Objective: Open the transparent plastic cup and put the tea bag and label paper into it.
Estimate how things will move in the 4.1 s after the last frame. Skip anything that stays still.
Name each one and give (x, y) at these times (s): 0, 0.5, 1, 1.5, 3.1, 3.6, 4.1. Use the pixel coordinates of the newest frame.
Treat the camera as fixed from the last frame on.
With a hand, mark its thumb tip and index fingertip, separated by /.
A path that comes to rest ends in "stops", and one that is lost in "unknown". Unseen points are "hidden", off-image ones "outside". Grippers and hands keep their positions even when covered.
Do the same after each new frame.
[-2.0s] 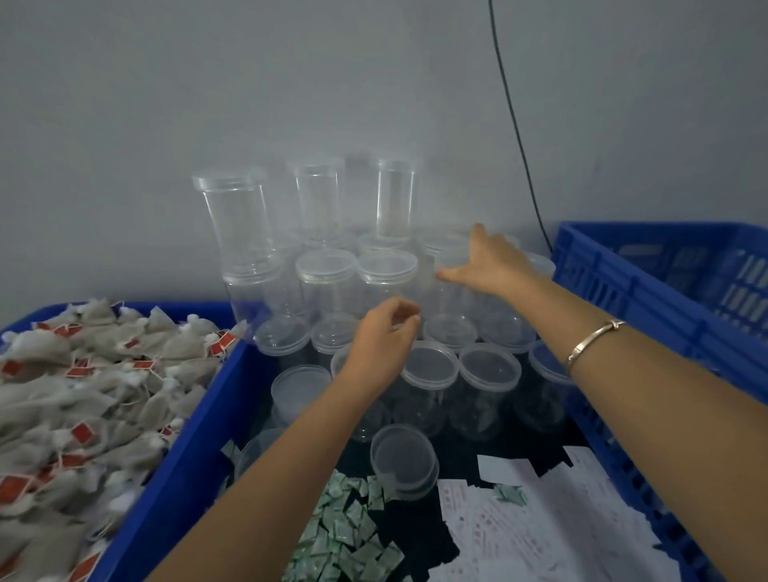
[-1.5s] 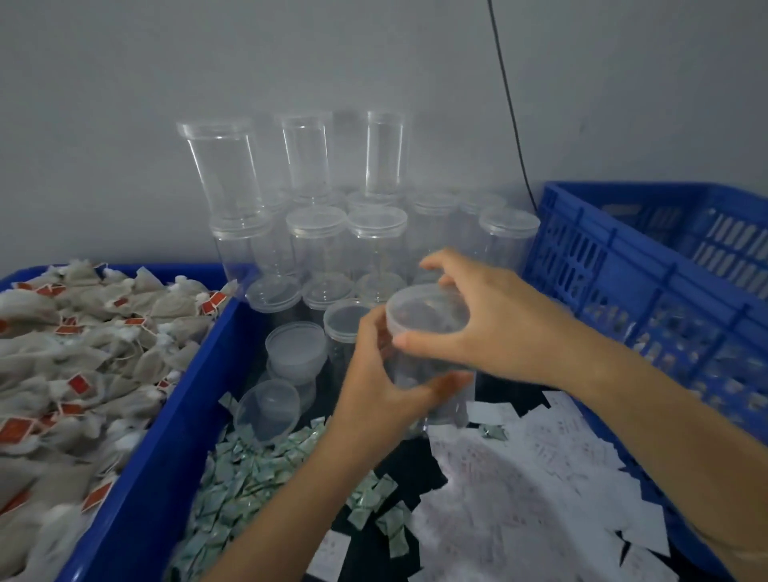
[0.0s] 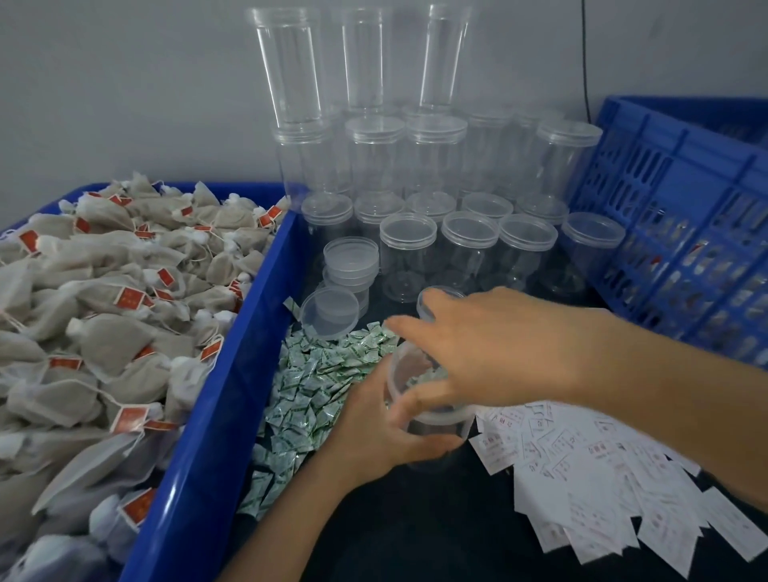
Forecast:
transparent plastic cup: (430, 414) (424, 411) (427, 414) (430, 416) (429, 419) (440, 430) (439, 413)
clear plastic lid: (428, 382) (427, 385) (428, 387) (431, 386) (432, 393) (433, 353) (434, 303)
left hand: (456, 446)/(432, 364) (458, 448)/(434, 371) (459, 444)/(433, 363) (459, 445)/(439, 362) (459, 456)/(437, 378) (465, 458)/(457, 365) (442, 452)/(437, 368)
right hand: (399, 425)/(389, 346) (426, 429)/(397, 373) (460, 489)/(356, 366) (384, 406)/(426, 353) (454, 442)/(406, 381) unknown

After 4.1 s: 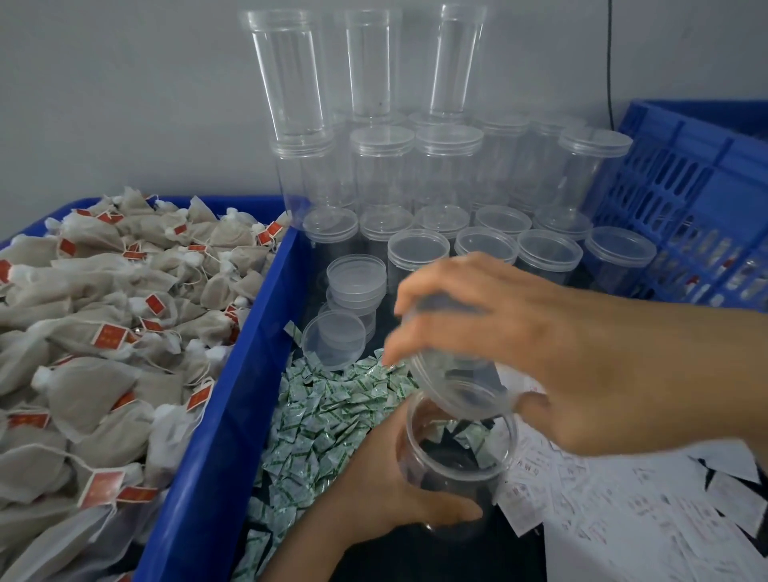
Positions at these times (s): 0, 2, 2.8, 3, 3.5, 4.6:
transparent plastic cup: (457, 466) (434, 474) (434, 475) stops
clear plastic lid: (460, 364) (358, 267) stops
tea bag with red tag: hidden (244, 285) (282, 255) (454, 379) (423, 473) (423, 474)
left hand: (463, 516)/(455, 413) (225, 284)/(266, 274) (300, 238)/(290, 231) (473, 380)/(471, 344) (236, 297)/(250, 290) (437, 380)/(463, 359)
right hand: (513, 412)/(389, 382) (398, 578)/(430, 420) (393, 563)/(437, 421) (396, 559)/(435, 428) (396, 566)/(440, 422) (393, 548)/(436, 412)

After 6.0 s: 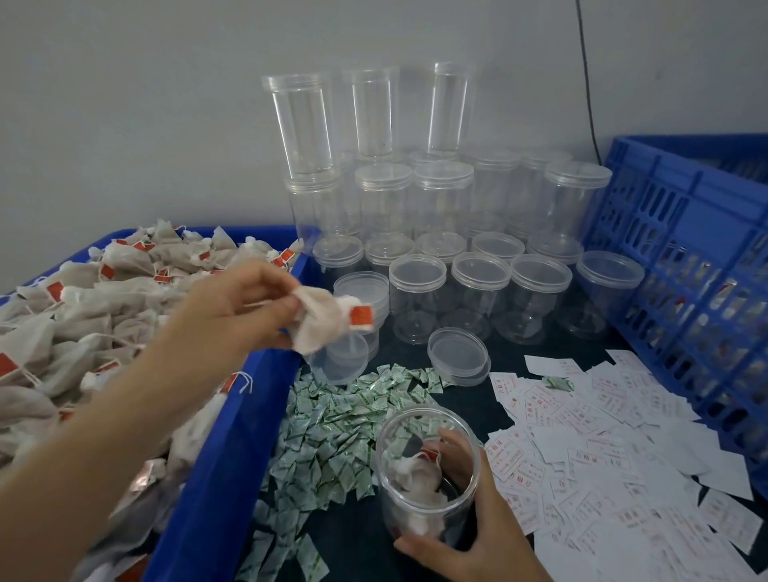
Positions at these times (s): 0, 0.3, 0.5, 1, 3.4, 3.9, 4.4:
tea bag with red tag: (322, 318) (424, 436) (425, 480) (426, 481) hidden hidden hidden
tea bag with red tag: hidden hidden hidden hidden (200, 316) (182, 310) (200, 300)
left hand: (302, 303)/(309, 298) (420, 400)/(423, 396) (347, 346)/(354, 338) (249, 371)/(262, 362) (183, 274)/(176, 282) (165, 252)/(178, 286) (203, 328)/(217, 305)
right hand: (391, 558)/(434, 427) (389, 536)/(429, 418) (392, 561)/(433, 426) stops

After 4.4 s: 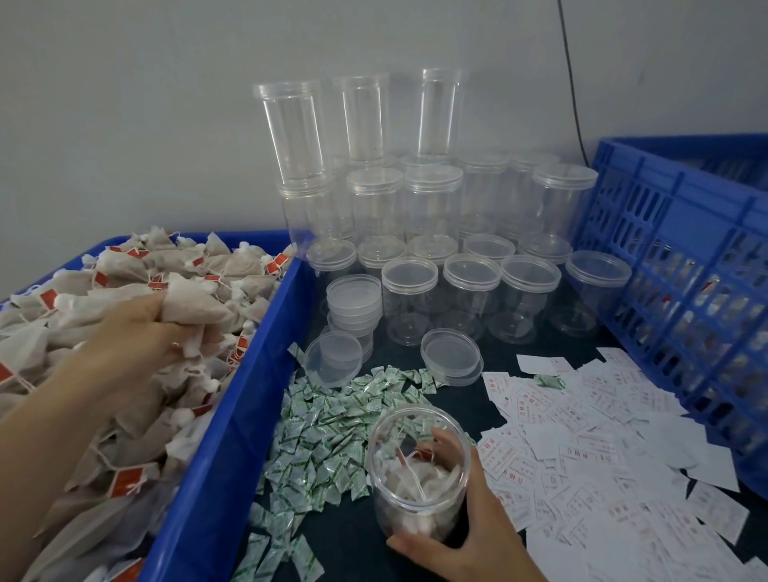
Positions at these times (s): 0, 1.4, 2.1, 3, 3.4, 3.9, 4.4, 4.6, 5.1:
transparent plastic cup: (418, 475) (423, 487) (409, 485) (404, 461) (403, 460) (409, 459) stops
tea bag with red tag: (193, 305) (434, 469) (414, 475) (405, 468) (408, 463) stops
white label paper: hidden hidden hidden hidden (494, 453) (490, 456) (488, 430) (487, 418) (500, 383)
left hand: (196, 333)/(210, 310) (438, 454)/(452, 454) (501, 561)/(399, 384) (454, 485)/(380, 372) (458, 487)/(388, 376) (461, 484)/(406, 391) stops
right hand: (384, 559)/(427, 427) (382, 538)/(423, 418) (413, 430)/(395, 394) (411, 409)/(416, 411) (501, 439)/(502, 419) (497, 479)/(507, 459) (491, 436)/(499, 431) (498, 414)/(505, 421) (503, 368)/(503, 362)

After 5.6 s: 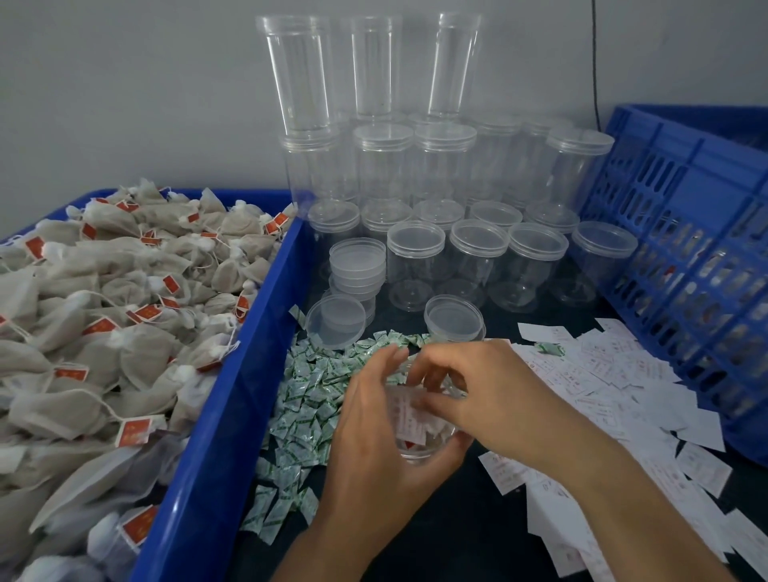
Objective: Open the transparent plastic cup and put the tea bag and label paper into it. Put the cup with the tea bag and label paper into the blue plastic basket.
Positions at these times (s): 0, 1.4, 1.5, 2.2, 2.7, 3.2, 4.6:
transparent plastic cup: (421, 422) outside outside outside outside hidden hidden
transparent plastic cup: (568, 180) (568, 180) (568, 180) (568, 180) (568, 180) (568, 180) (479, 316)
clear plastic lid: (581, 140) (581, 140) (581, 140) (581, 140) (581, 140) (581, 140) (484, 241)
tea bag with red tag: (425, 437) outside outside outside outside hidden hidden
white label paper: (409, 415) outside outside hidden hidden hidden hidden
left hand: (473, 443)/(413, 341) outside outside outside outside (707, 186)/(696, 175) (532, 285)/(500, 255)
right hand: (405, 396)/(400, 384) outside outside outside outside (760, 108)/(748, 93) (448, 247)/(496, 254)

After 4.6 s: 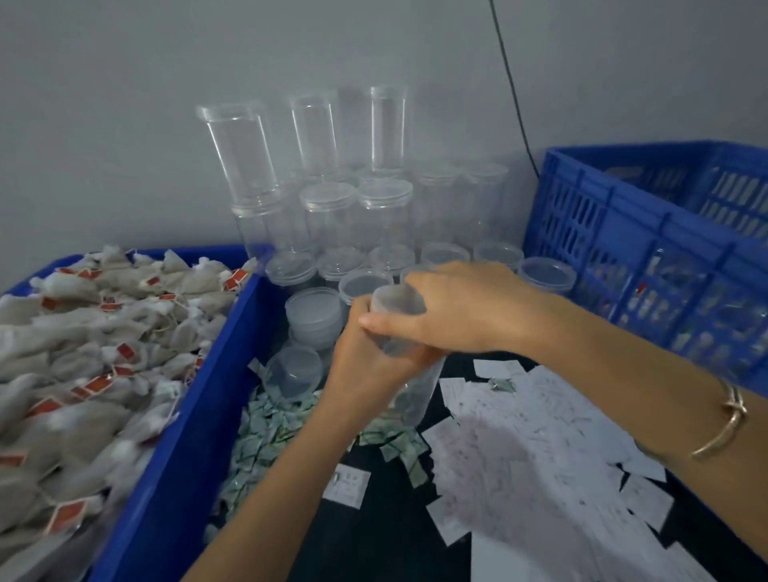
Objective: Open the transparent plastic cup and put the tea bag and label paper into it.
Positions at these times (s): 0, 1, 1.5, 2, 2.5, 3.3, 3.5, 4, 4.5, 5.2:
transparent plastic cup: (408, 372) (369, 497) (379, 506) (380, 508) (380, 508) (380, 506) (385, 507) (385, 497) stops
clear plastic lid: (402, 304) (356, 472) (355, 487) (356, 491) (358, 492) (352, 488) (360, 490) (344, 296) (307, 300) (297, 308)
left hand: (446, 343)/(422, 312) (402, 524)/(366, 423) (399, 536)/(373, 433) (402, 551)/(379, 452) (403, 541)/(374, 436) (400, 531)/(369, 427) (398, 535)/(373, 441) (402, 544)/(375, 442) (401, 535)/(373, 433) (401, 537)/(372, 438)
right hand: (357, 319)/(418, 312) (331, 532)/(347, 441) (304, 507)/(363, 440) (369, 528)/(329, 475) outside/(305, 461) outside/(308, 444) (394, 535)/(327, 471) (341, 302)/(328, 281) (313, 300)/(304, 291) (299, 305)/(300, 293)

